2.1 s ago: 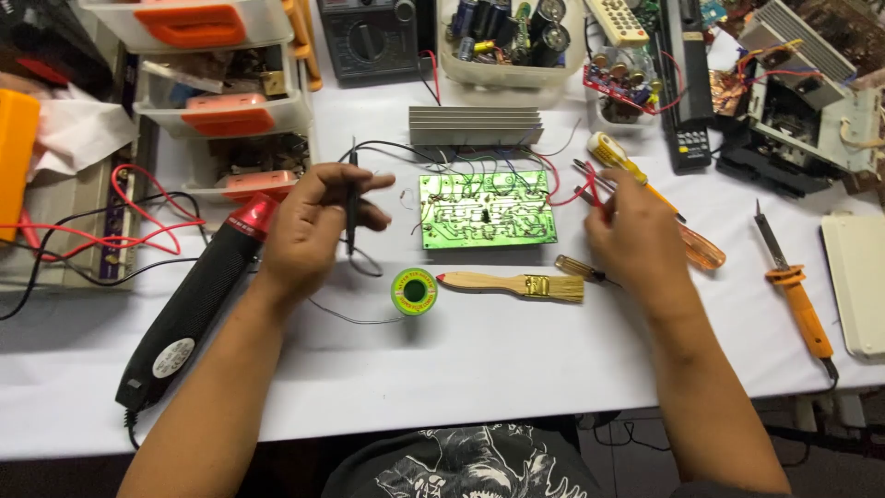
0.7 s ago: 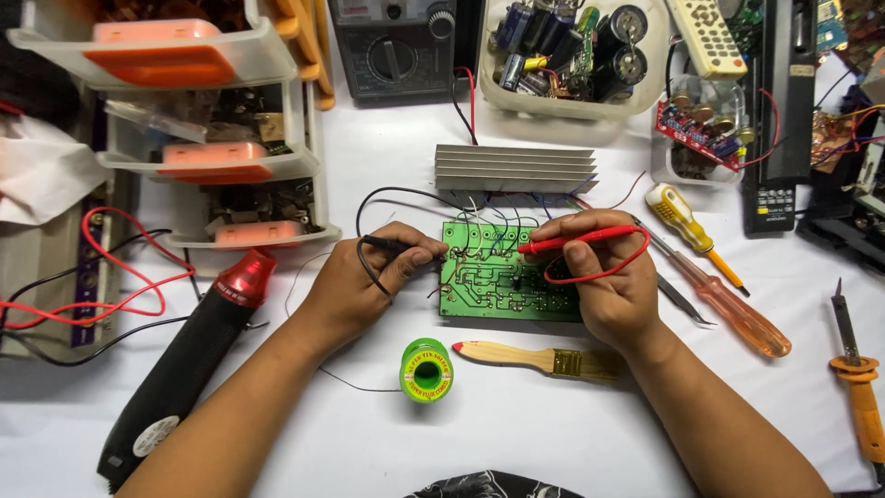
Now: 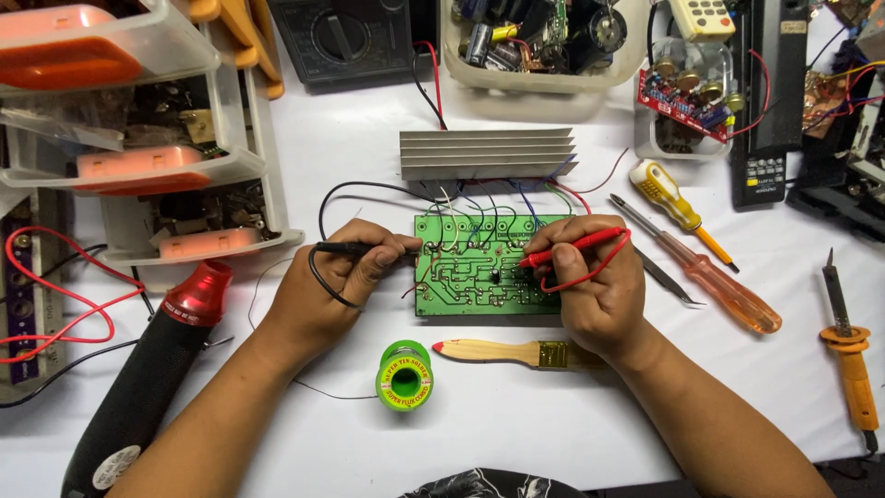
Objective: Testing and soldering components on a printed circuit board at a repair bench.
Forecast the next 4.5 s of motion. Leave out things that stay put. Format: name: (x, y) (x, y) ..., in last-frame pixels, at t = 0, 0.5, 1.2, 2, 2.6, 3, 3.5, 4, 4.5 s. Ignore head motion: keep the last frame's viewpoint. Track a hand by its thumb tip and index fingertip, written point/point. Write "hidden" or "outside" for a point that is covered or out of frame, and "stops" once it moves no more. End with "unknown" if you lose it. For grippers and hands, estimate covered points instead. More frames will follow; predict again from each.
black multimeter probe: (354, 249) (353, 249) (360, 249) (361, 250) (359, 252) (359, 252) (361, 251) (338, 275) (364, 261)
red multimeter probe: (570, 248) (556, 246) (543, 256) (545, 264) (554, 250) (566, 243) (545, 253) (773, 237) (778, 247)
left hand: (399, 245)/(407, 249) (397, 244)/(405, 248) (389, 249)/(408, 250) (391, 254)/(409, 253) (399, 249)/(407, 245) (405, 249)/(411, 248) (398, 252)/(405, 249) (349, 255)/(379, 239) (348, 274)/(373, 239)
right hand: (563, 242)/(560, 236) (547, 247)/(548, 243) (547, 255)/(547, 246) (532, 263)/(535, 248) (538, 240)/(542, 230) (550, 235)/(554, 231) (537, 241)/(540, 235) (690, 188)/(680, 161) (775, 223)/(784, 172)

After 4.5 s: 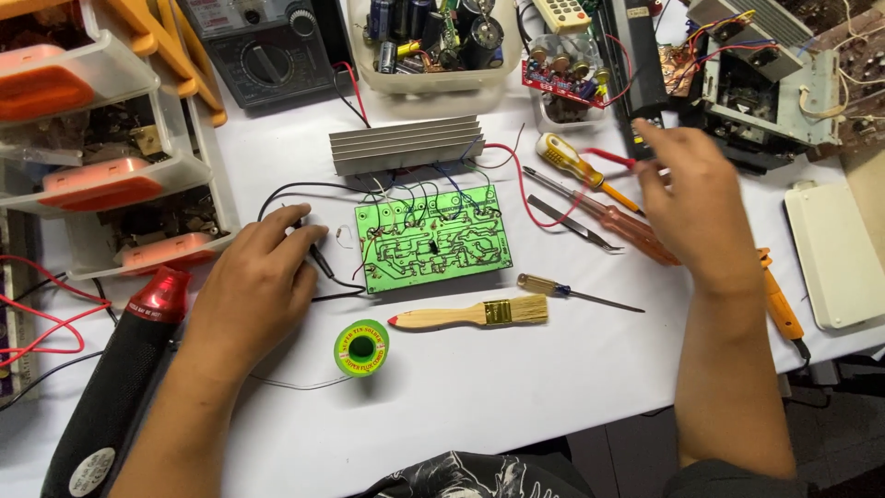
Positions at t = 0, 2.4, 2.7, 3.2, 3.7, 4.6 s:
black multimeter probe: (314, 252) (259, 253) stops
red multimeter probe: (615, 159) (559, 148) stops
orange soldering iron: (774, 297) (672, 65) (605, 119) (581, 133) (572, 160) (530, 206)
thin solder wire strand: (270, 383) (269, 230) (330, 299) (397, 374) (398, 227) (406, 241)
left hand: (299, 263)/(318, 229) (222, 275)/(245, 243) (380, 310)/(397, 297) (347, 378)/(348, 378) (377, 238)/(382, 231) (388, 234)/(379, 235)
right hand: (650, 165)/(644, 122) (707, 106)/(733, 106) (637, 130)/(641, 114) (611, 146)/(610, 123) (611, 172)/(606, 155) (558, 200)/(551, 202)

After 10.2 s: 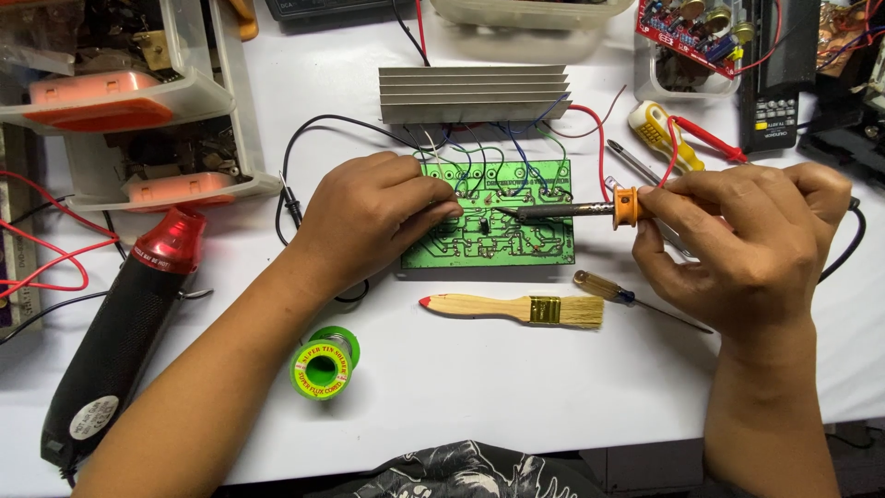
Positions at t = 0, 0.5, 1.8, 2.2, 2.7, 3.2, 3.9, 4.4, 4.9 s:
orange soldering iron: (628, 208) (627, 208) (559, 298) (546, 290) (725, 161) (701, 188) (652, 210) (643, 212) (643, 213)
thin solder wire strand: (472, 209) (470, 208) (491, 240) (493, 247) (471, 203) (480, 208) (485, 209) stops
left hand: (458, 203)/(444, 201) (454, 199)/(437, 195) (477, 241)/(477, 235) (482, 242)/(488, 240) (448, 208)/(453, 199) (459, 212)/(459, 209) (466, 207)/(453, 213) (463, 204)/(445, 217) (459, 203)/(451, 217)
right hand: (653, 194)/(646, 199) (652, 197)/(647, 199) (521, 271)/(525, 239) (508, 257)/(510, 243) (741, 188)/(766, 143) (724, 206)/(734, 182) (684, 198)/(676, 207) (665, 193)/(662, 207) (662, 192)/(661, 205)

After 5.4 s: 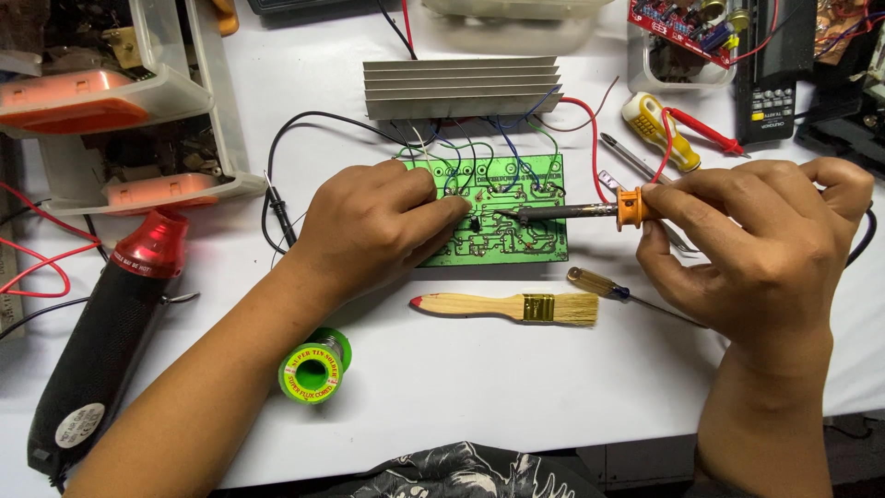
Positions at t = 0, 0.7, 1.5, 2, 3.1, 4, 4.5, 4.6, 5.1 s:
left hand: (454, 199)/(439, 213) (432, 203)/(434, 208) (443, 201)/(438, 211) (439, 207)/(436, 215) (450, 204)/(438, 218) (458, 199)/(447, 210) (461, 195)/(450, 206) (458, 196)/(450, 206) (446, 192)/(458, 202)

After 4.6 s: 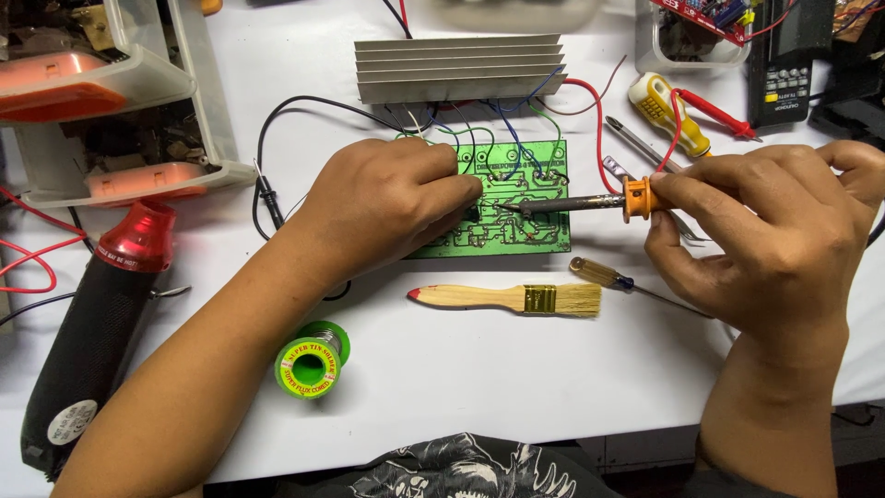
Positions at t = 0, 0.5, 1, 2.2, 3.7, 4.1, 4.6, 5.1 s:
orange soldering iron: (639, 198) (639, 198) (639, 199) (653, 196) (635, 200) (637, 201) (636, 200) (674, 186)
thin solder wire strand: (487, 194) (489, 195) (491, 196) (480, 189) (489, 210) (496, 215) (497, 217) (495, 192)
left hand: (456, 184)/(448, 195) (443, 180)/(456, 190) (441, 181)/(459, 190) (437, 183)/(429, 197) (441, 180)/(430, 219) (452, 188)/(437, 228) (454, 192)/(442, 232) (449, 187)/(448, 204)
right hand: (666, 177)/(658, 190) (673, 187)/(661, 191) (673, 184)/(661, 191) (691, 185)/(678, 189) (666, 186)/(659, 192) (671, 186)/(661, 193) (672, 186)/(663, 193) (697, 169)/(699, 190)

